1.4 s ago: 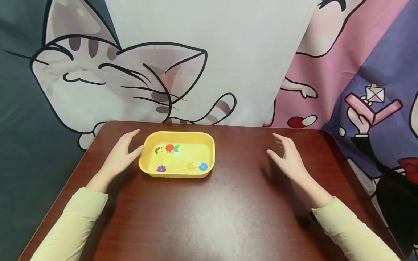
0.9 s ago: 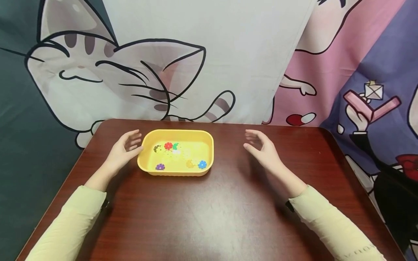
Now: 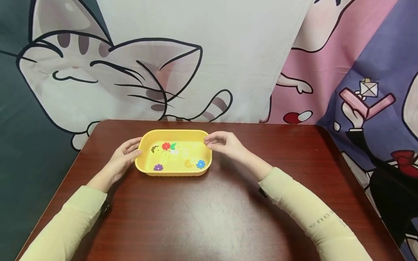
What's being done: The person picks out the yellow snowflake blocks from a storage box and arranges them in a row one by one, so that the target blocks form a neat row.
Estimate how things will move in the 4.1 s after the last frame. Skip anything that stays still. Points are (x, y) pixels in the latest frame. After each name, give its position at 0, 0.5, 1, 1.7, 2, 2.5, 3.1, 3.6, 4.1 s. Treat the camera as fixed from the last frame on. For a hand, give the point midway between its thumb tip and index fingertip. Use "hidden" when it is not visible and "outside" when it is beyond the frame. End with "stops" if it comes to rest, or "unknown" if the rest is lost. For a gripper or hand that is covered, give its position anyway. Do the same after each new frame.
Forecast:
yellow snowflake block: (194, 160) (194, 160) (194, 160) (192, 161) (191, 161) (188, 158) (193, 147) (216, 139) (222, 152)
right hand: (205, 143) (193, 148) (189, 157) (192, 160) (191, 162) (186, 158) (191, 143) (215, 137) (222, 151)

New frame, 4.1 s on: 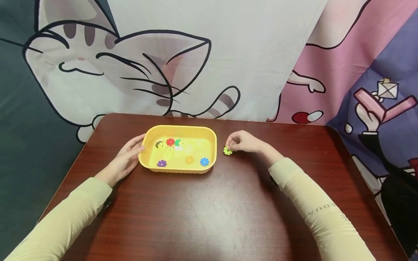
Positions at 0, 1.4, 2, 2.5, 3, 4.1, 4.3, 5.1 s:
right hand: (228, 149) (224, 143) (214, 132) (201, 133) (187, 140) (176, 152) stops

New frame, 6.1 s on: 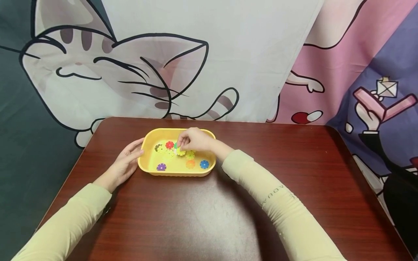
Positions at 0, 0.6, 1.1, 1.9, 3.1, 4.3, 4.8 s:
yellow snowflake block: (181, 152) (200, 138) (223, 131) (237, 150) (237, 156) stops
right hand: (179, 149) (199, 135) (223, 129) (238, 147) (237, 154) (214, 134) (195, 140)

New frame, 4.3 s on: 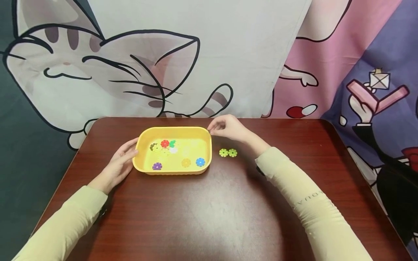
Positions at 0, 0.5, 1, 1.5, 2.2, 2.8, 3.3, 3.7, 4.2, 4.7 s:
yellow snowflake block: (185, 154) (185, 154) (185, 154) (185, 154) (185, 154) (184, 154) (182, 151) (183, 147) (194, 138) (215, 133)
right hand: (209, 132) (190, 138) (185, 146) (185, 152) (183, 154) (182, 152) (181, 148) (182, 143) (194, 134) (216, 130)

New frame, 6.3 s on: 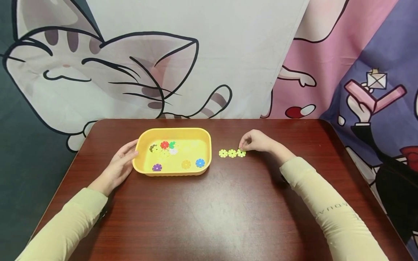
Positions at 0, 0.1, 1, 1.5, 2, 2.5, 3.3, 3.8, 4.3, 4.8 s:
right hand: (241, 150) (241, 150) (241, 149) (237, 140) (225, 134) (210, 131) (189, 139) (184, 149) stops

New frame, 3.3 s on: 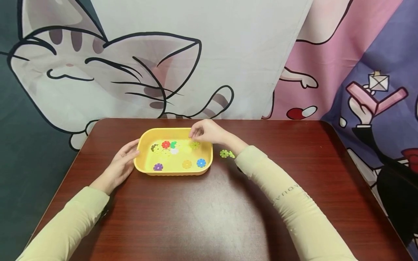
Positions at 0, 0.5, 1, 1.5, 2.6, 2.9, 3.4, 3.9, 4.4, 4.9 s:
right hand: (191, 138) (186, 149) (185, 150) (186, 150) (187, 152) (187, 154) (187, 155) (186, 152) (185, 152) (183, 146)

